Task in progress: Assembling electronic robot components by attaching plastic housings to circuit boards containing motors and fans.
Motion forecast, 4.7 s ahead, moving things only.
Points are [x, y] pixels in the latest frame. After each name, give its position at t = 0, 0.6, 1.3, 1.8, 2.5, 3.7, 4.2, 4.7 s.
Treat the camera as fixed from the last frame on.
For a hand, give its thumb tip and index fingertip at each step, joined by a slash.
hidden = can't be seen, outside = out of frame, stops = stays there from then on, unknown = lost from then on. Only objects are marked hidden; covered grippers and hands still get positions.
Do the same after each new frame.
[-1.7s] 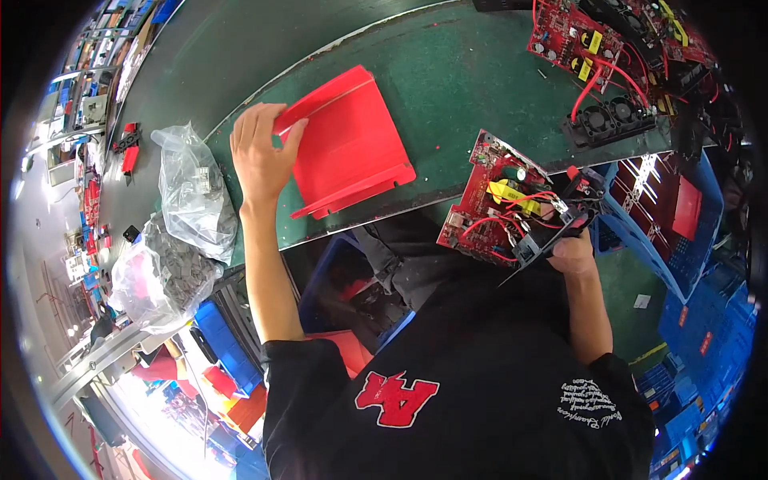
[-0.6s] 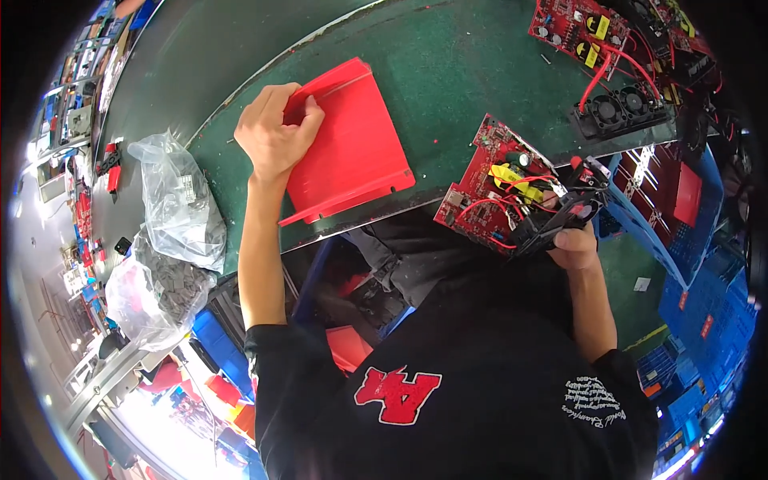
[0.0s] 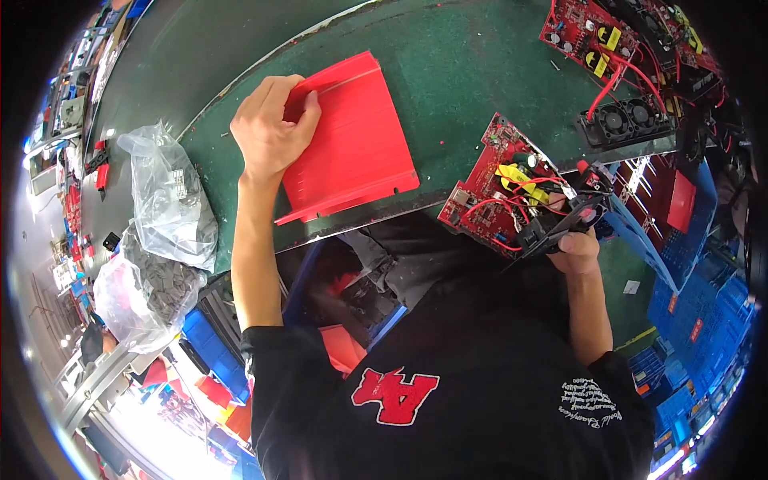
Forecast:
red ribbed housing: [348, 138] [351, 136] [347, 136] [347, 139] [342, 135] [274, 170] [281, 173] [261, 172]
red circuit board with black panels and fan: [514, 192] [516, 194] [520, 126] [523, 109] hidden [451, 60] stops
small metal screw: [224, 134] [224, 134] [224, 134] [224, 134] hidden [277, 189] [286, 189] [256, 137]
left hand: [312, 90]/[305, 82] [312, 87]/[302, 80] [288, 103]/[288, 86] [241, 174]/[247, 171] [322, 182]/[279, 182] [298, 216]/[282, 183] [306, 220]/[292, 185] [262, 222]/[258, 179]
right hand: [565, 244]/[550, 198] [566, 247]/[550, 201] [574, 190]/[559, 140] [563, 129]/[556, 92] [237, 122]/[243, 108] [294, 184]/[288, 174] [303, 182]/[306, 169] [281, 132]/[278, 116]

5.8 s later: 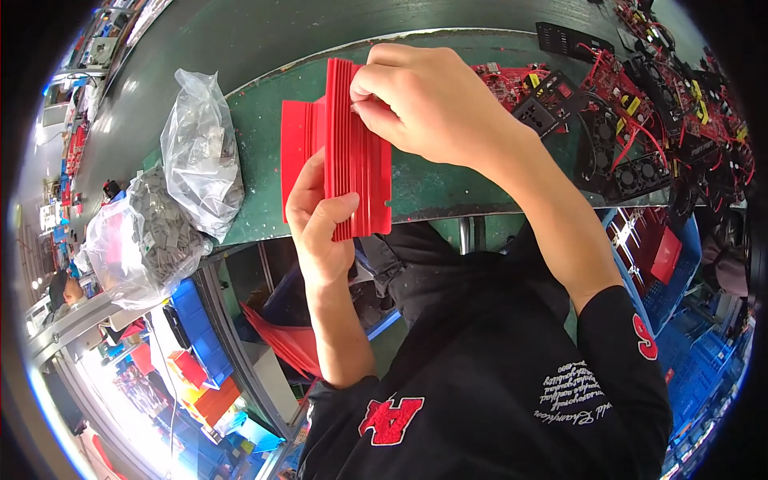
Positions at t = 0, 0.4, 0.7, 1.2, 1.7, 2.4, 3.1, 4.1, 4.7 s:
red ribbed housing: [342, 150] [343, 150] [339, 146] [320, 169] [338, 154] [328, 150] stops
red circuit board with black panels and fan: [528, 96] [528, 96] [528, 96] [528, 96] [528, 96] [535, 98] [523, 136] [519, 152] [531, 233]
left hand: [344, 200]/[338, 145] [350, 200]/[347, 144] [377, 178]/[357, 137] [400, 153]/[382, 142] [326, 183]/[299, 176] [280, 117]/[271, 109] [496, 63]/[469, 88] [523, 179]/[455, 122] [541, 285]/[492, 219]
right hand: [365, 104]/[375, 96] [374, 108]/[386, 99] [374, 96]/[380, 87] [281, 107]/[286, 105] [489, 33]/[498, 10] [508, 118]/[588, 92] [507, 173]/[561, 146] [547, 120]/[565, 116] [547, 274]/[552, 206]

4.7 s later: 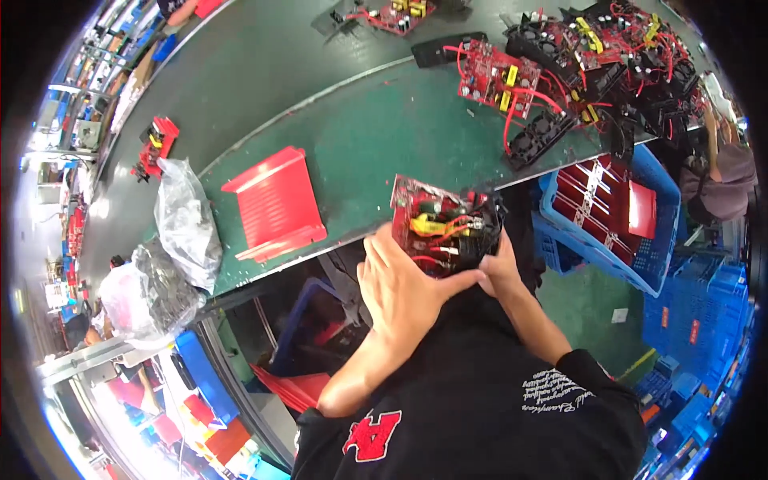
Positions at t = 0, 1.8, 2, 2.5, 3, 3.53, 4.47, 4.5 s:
red circuit board with black panels and fan: [442, 228] [618, 202] [617, 186] [574, 187] [575, 162] [618, 91] [457, 226] [446, 229]
red circuit board with black panel and twin fans: [396, 14] [347, 46] [356, 28] [334, 18] [334, 18] [372, 85] hidden hidden
red circuit board with socket panel and fans: hidden [345, 17] [345, 17] [327, 20] [315, 24] [379, 45] [452, 148] [452, 148]
left hand: [471, 272]/[396, 225] [381, 54]/[369, 50] [374, 62]/[365, 57] [338, 40]/[324, 20] [325, 50]/[311, 36] [381, 67]/[374, 44] [275, 218]/[245, 227] [274, 222]/[245, 225]
right hand: [476, 261]/[475, 203] [632, 187]/[612, 181] [637, 176]/[614, 171] [624, 180]/[597, 178] [622, 161]/[591, 148] [679, 101]/[643, 69] [529, 232]/[487, 211] [512, 246]/[473, 227]

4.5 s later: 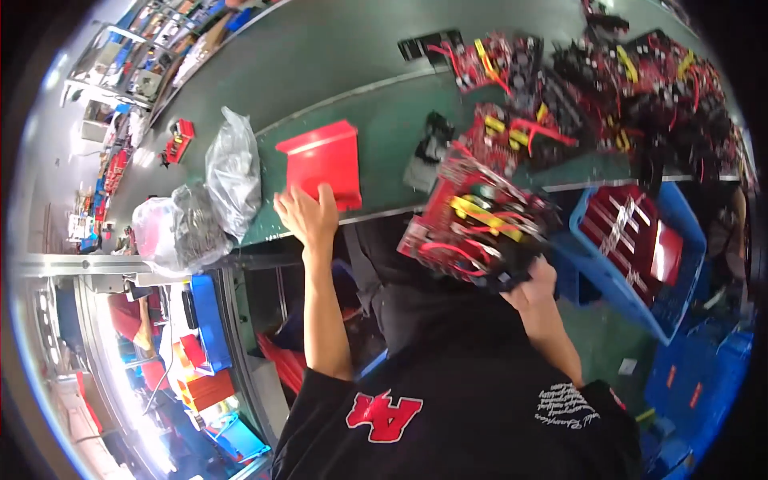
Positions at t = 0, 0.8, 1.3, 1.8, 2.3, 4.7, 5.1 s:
red ribbed housing: [323, 166] [320, 171] [317, 171] [306, 196] [287, 206] [311, 3] [311, 3]
red circuit board with black panels and fan: [480, 222] [403, 205] [398, 202] [390, 218] [385, 215] hidden hidden
left hand: [322, 186]/[294, 182] [301, 183]/[292, 171] [298, 185]/[290, 173] [293, 199]/[293, 177] [287, 208]/[289, 180] [329, 83]/[329, 101] [341, 224]/[344, 235]
right hand: [537, 252]/[505, 227] [434, 237]/[428, 205] [430, 234]/[424, 201] [413, 253]/[411, 215] [397, 257]/[402, 220] [651, 282]/[661, 281] [668, 271]/[665, 273]

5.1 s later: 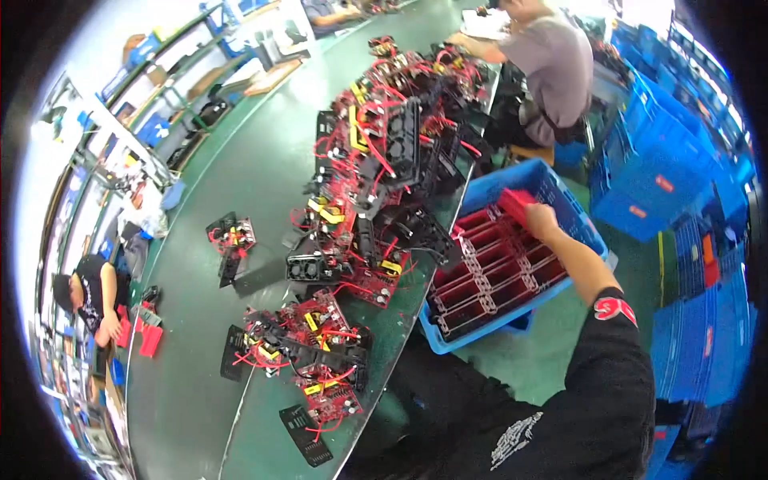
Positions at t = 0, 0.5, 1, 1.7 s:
red ribbed housing: [518, 206] [401, 382] [316, 466] [315, 474]
left hand: outside [399, 424]/[382, 391] [313, 455]/[294, 444] [294, 464]/[295, 459]
right hand: [536, 212]/[536, 215] [505, 334]/[494, 330] [354, 466]/[352, 456] [343, 469]/[340, 460]

